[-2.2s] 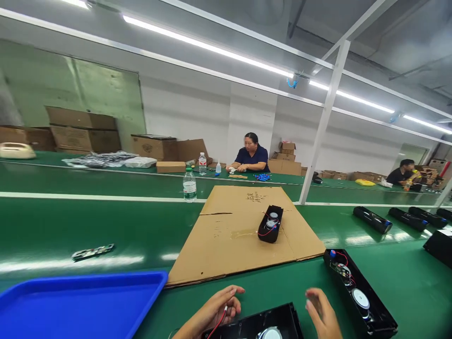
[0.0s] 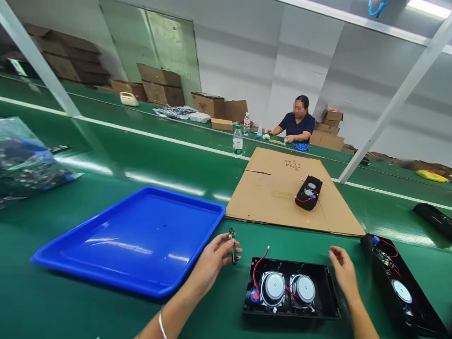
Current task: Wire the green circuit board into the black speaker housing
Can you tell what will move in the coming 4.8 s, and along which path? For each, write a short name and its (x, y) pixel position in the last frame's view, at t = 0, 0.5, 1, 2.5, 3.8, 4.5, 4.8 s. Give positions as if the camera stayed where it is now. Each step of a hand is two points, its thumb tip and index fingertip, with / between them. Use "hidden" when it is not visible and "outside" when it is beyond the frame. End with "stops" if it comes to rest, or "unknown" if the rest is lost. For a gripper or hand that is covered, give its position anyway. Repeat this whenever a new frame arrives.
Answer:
green circuit board: (232, 246) (240, 264) (230, 256) (235, 271) (250, 270) (257, 270) (260, 273)
red battery wire with white plug: (257, 264) (259, 261) (252, 279) (240, 285) (252, 256) (251, 263) (247, 267)
left hand: (236, 242)/(234, 240) (245, 261)/(244, 253) (230, 260)/(240, 244) (224, 269)/(229, 270) (264, 269)/(253, 255) (265, 274)/(264, 267) (264, 279)/(266, 274)
right hand: (332, 252)/(331, 250) (246, 268)/(253, 250) (241, 263)/(239, 270) (243, 271)/(235, 279) (281, 286)/(279, 289) (278, 273)/(268, 271) (275, 276)/(267, 277)

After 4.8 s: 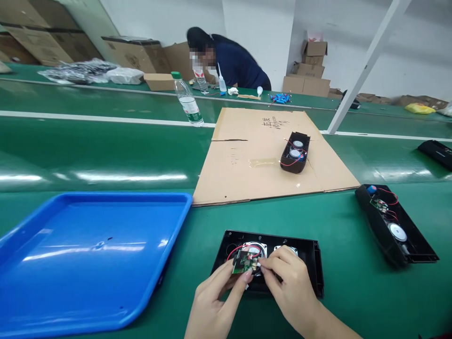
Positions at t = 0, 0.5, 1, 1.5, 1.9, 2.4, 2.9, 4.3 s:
green circuit board: (246, 263) (246, 264) (244, 267) (236, 259) (237, 256) (246, 262) (247, 261) (245, 257)
red battery wire with white plug: (237, 249) (235, 253) (235, 256) (238, 245) (242, 244) (233, 249) (234, 250) (227, 252)
left hand: (248, 275)/(252, 265) (248, 275)/(255, 261) (249, 271)/(257, 261) (241, 269)/(245, 261) (240, 268)/(244, 264) (249, 268)/(250, 268) (248, 270)/(252, 271) (246, 267)/(248, 266)
right hand: (264, 264)/(254, 267) (264, 266)/(258, 278) (262, 264)/(255, 261) (259, 277)/(259, 277) (251, 286)/(252, 293) (265, 269)/(258, 280) (263, 270)/(264, 290) (260, 272)/(254, 276)

